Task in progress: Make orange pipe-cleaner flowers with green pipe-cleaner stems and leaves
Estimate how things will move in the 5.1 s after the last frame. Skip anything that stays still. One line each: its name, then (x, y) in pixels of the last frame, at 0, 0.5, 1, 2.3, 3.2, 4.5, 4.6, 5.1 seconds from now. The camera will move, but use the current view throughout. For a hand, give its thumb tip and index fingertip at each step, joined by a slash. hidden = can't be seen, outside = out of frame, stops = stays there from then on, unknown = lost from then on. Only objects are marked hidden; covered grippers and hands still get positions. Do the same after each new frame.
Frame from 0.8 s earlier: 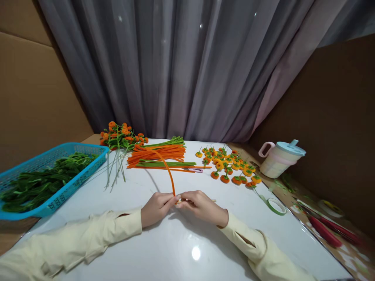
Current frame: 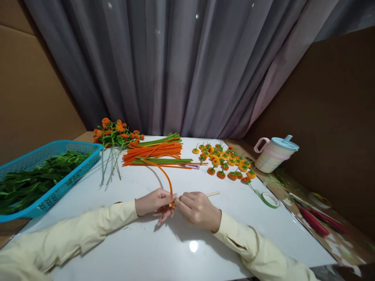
orange pipe cleaner: (165, 173) (164, 171) (157, 155) (136, 144) (138, 148) (144, 163) (143, 162) (135, 146)
thin wooden stick: (196, 198) (199, 194) (184, 167) (169, 139) (152, 141) (160, 165) (162, 164) (153, 145)
left hand: (178, 194)/(171, 213) (181, 188)/(176, 201) (172, 168)/(171, 177) (132, 146)/(128, 136) (126, 144)/(139, 142) (136, 160)/(151, 156) (135, 160)/(149, 158) (129, 137)/(137, 140)
right hand: (180, 205)/(176, 205) (181, 201)/(176, 196) (177, 173)/(169, 167) (145, 145)/(137, 151) (150, 155)/(147, 164) (147, 160)/(148, 168) (147, 161)/(146, 168) (134, 152)/(133, 163)

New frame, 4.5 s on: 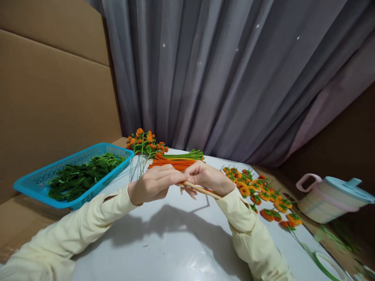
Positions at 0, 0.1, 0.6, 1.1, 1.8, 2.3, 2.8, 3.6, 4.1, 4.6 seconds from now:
orange pipe cleaner: (182, 183) (182, 182) (170, 161) (179, 170) (175, 168) (178, 167) (178, 166) (178, 168) (177, 164) (178, 169)
thin wooden stick: (201, 190) (203, 189) (187, 164) (197, 186) (185, 175) (186, 168) (186, 171) (203, 179) (196, 160) (181, 166)
left hand: (176, 179)/(193, 178) (175, 178)/(190, 180) (166, 153)/(172, 156) (181, 164)/(178, 173) (171, 163)/(178, 167) (179, 161)/(177, 170) (180, 160)/(173, 172) (177, 168)/(179, 171) (176, 166)/(182, 163) (172, 168)/(175, 172)
right hand: (185, 181)/(183, 189) (185, 182)/(182, 188) (169, 167)/(166, 179) (183, 166)/(190, 174) (175, 172)/(179, 180) (186, 164)/(190, 172) (183, 163)/(190, 172) (181, 174)/(184, 179) (178, 166)/(177, 176) (185, 178)/(188, 183)

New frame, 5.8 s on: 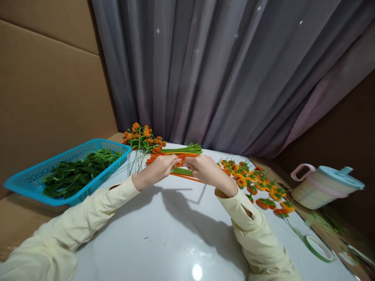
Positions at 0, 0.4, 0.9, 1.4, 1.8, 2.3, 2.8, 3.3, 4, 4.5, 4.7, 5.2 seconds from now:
orange pipe cleaner: (182, 162) (181, 163) (174, 158) (180, 165) (178, 157) (177, 163) (176, 155) (178, 160) (197, 189) (180, 165) (175, 151) (177, 158)
thin wooden stick: (185, 167) (204, 169) (193, 156) (197, 180) (198, 161) (190, 173) (194, 157) (185, 155) (188, 154) (193, 181) (193, 145) (185, 156)
left hand: (180, 161)/(176, 169) (185, 157)/(179, 163) (166, 154)/(176, 156) (180, 160)/(178, 168) (173, 154)/(181, 152) (172, 157)/(176, 163) (172, 152)/(180, 152) (167, 156)/(175, 160) (166, 151)/(176, 151) (177, 156)/(177, 164) (175, 155)/(171, 155) (167, 156)/(177, 157)
right hand: (192, 167)/(191, 171) (185, 164)/(191, 172) (175, 164)/(177, 176) (187, 161)/(196, 169) (175, 163)/(180, 173) (189, 165)/(195, 170) (178, 157)/(178, 168) (189, 168)/(188, 173) (174, 159)/(169, 170) (182, 159)/(190, 168) (180, 152)/(180, 158) (177, 160)/(177, 169)

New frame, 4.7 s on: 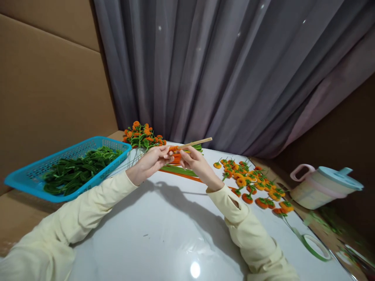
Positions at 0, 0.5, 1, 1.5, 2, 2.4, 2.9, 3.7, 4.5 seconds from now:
orange pipe cleaner: (175, 150) (177, 156) (175, 161) (179, 153) (181, 154) (256, 186) (189, 183) (223, 232) (202, 209)
thin wooden stick: (193, 144) (185, 155) (190, 175) (194, 140) (196, 146) (202, 166) (212, 200) (216, 189) (222, 222)
left hand: (175, 153)/(171, 154) (167, 155)/(177, 156) (177, 153)/(173, 161) (174, 160)/(174, 152) (178, 154)/(184, 152) (175, 169)/(181, 173) (190, 181)/(185, 191) (192, 186)/(190, 194) (183, 209)/(189, 215)
right hand: (180, 151)/(180, 156) (177, 159)/(177, 168) (180, 159)/(187, 168) (184, 152)/(182, 158) (184, 156)/(186, 167) (190, 172)/(185, 173) (192, 181)/(193, 194) (201, 192)/(201, 207) (206, 208)/(214, 219)

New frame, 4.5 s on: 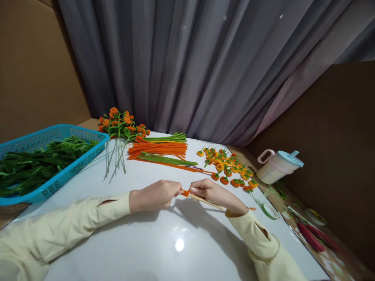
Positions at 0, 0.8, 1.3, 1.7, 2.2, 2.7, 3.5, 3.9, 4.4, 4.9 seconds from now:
orange pipe cleaner: (185, 193) (184, 200) (183, 199) (184, 191) (183, 194) (194, 203) (182, 201) (181, 192) (181, 193) (183, 206)
thin wooden stick: (203, 201) (201, 211) (199, 207) (195, 197) (194, 200) (198, 185) (194, 207) (195, 193) (186, 193) (194, 215)
left hand: (167, 195)/(173, 199) (173, 194)/(181, 199) (174, 194)/(181, 198) (181, 190)/(182, 186) (183, 197)/(185, 197) (180, 186)/(184, 186) (176, 200)/(174, 206) (177, 191)/(177, 196) (174, 191)/(171, 198) (176, 203)/(176, 208)
right hand: (189, 191)/(196, 200) (189, 198)/(192, 214) (187, 197)/(189, 209) (188, 190)/(191, 202) (187, 191)/(191, 204) (186, 187)/(182, 197) (189, 198)/(195, 205) (181, 196)/(186, 208) (193, 200)/(191, 204) (186, 203)/(195, 210)

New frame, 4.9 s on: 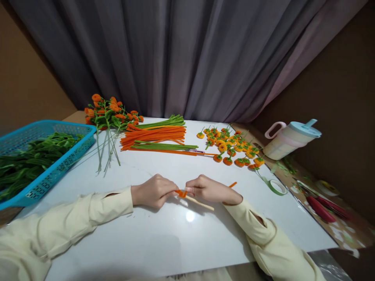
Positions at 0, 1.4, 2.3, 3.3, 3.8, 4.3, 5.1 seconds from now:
orange pipe cleaner: (182, 194) (180, 178) (182, 173) (184, 184) (183, 179) (182, 171) (181, 178)
thin wooden stick: (195, 201) (192, 178) (191, 171) (190, 183) (194, 179) (190, 169) (192, 180)
left hand: (175, 192)/(176, 195) (176, 176)/(173, 186) (177, 175)/(176, 181) (178, 185)/(175, 191) (174, 177)/(176, 183) (176, 170)/(174, 180) (178, 174)/(174, 186)
right hand: (186, 190)/(196, 196) (185, 175)/(189, 186) (184, 174)/(185, 186) (191, 178)/(191, 182) (186, 177)/(187, 183) (185, 181)/(187, 190) (187, 179)/(191, 188)

